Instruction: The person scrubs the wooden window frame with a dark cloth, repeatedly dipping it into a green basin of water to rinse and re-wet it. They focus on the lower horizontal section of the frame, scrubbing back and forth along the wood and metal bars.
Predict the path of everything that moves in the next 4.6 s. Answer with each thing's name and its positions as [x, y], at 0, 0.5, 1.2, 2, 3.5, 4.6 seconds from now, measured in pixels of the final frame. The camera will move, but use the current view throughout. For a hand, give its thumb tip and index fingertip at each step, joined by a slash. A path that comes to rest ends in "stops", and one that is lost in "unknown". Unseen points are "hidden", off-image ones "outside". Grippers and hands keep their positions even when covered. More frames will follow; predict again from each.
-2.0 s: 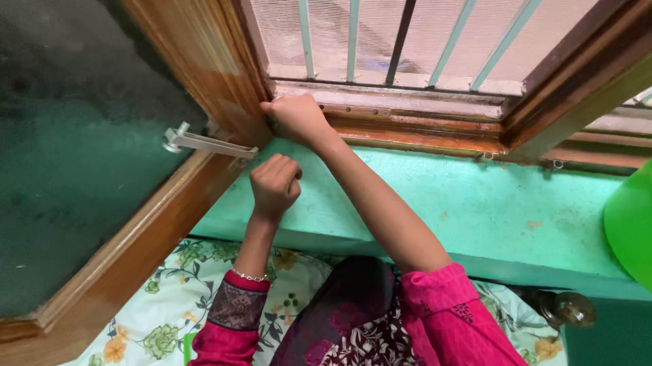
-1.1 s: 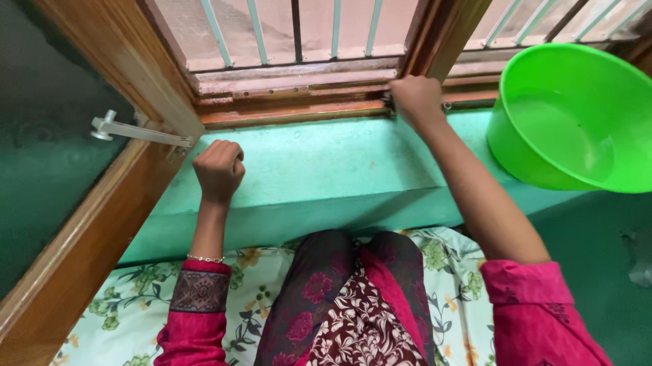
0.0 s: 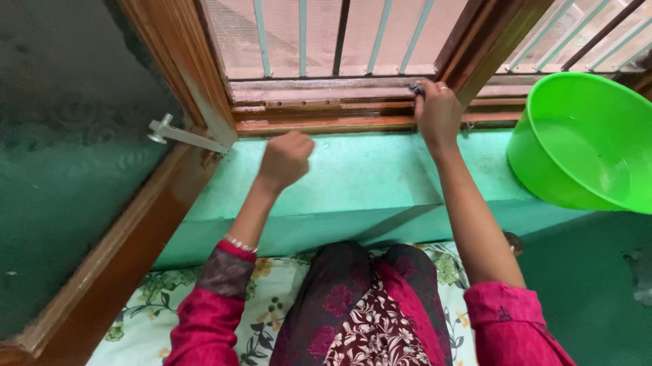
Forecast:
dark cloth: [417, 88] [369, 89] [364, 93] [358, 97] [268, 91] [267, 104]
left hand: [302, 151]/[302, 154] [331, 140]/[330, 143] [314, 139]/[313, 143] [318, 138]/[318, 140] [319, 138]/[316, 138] [313, 132]/[313, 135]
right hand: [419, 97]/[423, 84] [374, 96]/[371, 90] [413, 97]/[415, 81] [368, 103]/[364, 95] [284, 102]/[270, 84] [288, 115]/[268, 98]

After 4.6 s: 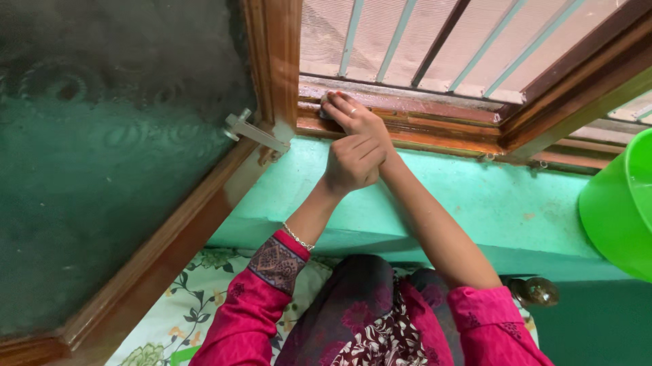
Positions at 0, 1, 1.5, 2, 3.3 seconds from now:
dark cloth: [325, 108] outside outside outside [636, 227]
left hand: [377, 153]/[376, 156] [451, 161]/[454, 166] outside outside [618, 195]/[643, 195]
right hand: [344, 123]/[327, 102] outside outside outside outside

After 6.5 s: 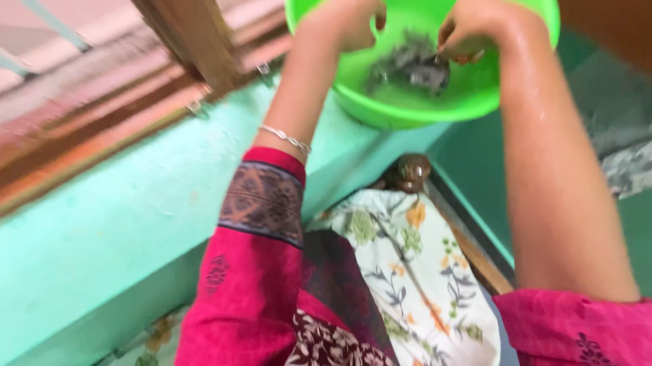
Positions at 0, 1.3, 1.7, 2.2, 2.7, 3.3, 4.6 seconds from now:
dark cloth: [411, 67] [411, 34] [406, 17] [401, 39] outside outside outside
right hand: [455, 46]/[450, 40] [421, 46]/[410, 21] outside [423, 64]/[402, 52] outside outside outside

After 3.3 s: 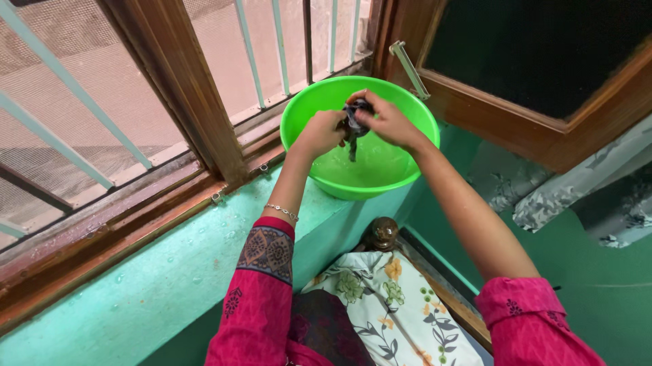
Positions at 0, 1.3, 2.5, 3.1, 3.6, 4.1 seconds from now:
dark cloth: [356, 121] [380, 115] [353, 112] [170, 189] [130, 226] outside
left hand: [345, 133]/[348, 127] [353, 114]/[344, 121] [233, 201]/[233, 186] [182, 260]/[181, 262] [190, 286]/[185, 288] [122, 285]/[112, 288]
right hand: [357, 111]/[353, 91] [372, 112]/[362, 102] [352, 128]/[344, 105] [167, 201]/[170, 192] [139, 222]/[157, 220] outside

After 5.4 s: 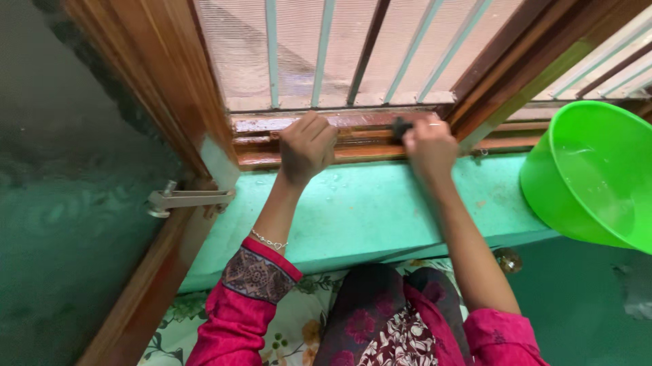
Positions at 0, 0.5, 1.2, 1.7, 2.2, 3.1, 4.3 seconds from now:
dark cloth: [402, 128] [353, 129] [428, 124] [468, 90] [447, 124] [420, 116] [279, 120]
left hand: [332, 131]/[327, 139] [330, 135]/[328, 140] [325, 136]/[323, 142] [330, 139]/[330, 145] [333, 142]/[335, 146] [330, 144]/[330, 149] [275, 217]/[279, 216]
right hand: [408, 132]/[414, 131] [365, 132]/[361, 116] [424, 140]/[432, 124] [455, 115]/[452, 102] [445, 124]/[450, 122] [440, 105]/[430, 98] [279, 108]/[279, 109]

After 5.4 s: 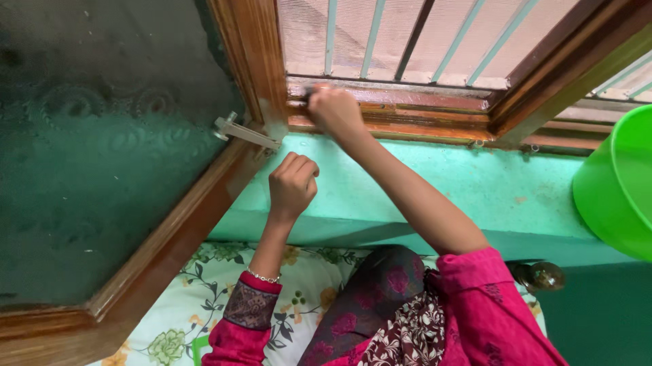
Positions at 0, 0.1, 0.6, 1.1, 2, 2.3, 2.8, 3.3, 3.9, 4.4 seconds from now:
dark cloth: [310, 98] [344, 89] [474, 106] [477, 102] [506, 206] outside outside outside outside outside
left hand: [308, 171]/[312, 174] [307, 171]/[310, 174] [303, 176]/[309, 180] [310, 188]/[313, 193] [368, 181]/[376, 184] [550, 200]/[562, 203] outside outside outside outside
right hand: [325, 103]/[329, 104] [356, 100]/[359, 100] [482, 107]/[485, 105] [466, 105]/[476, 100] [545, 197]/[507, 184] outside outside outside outside outside

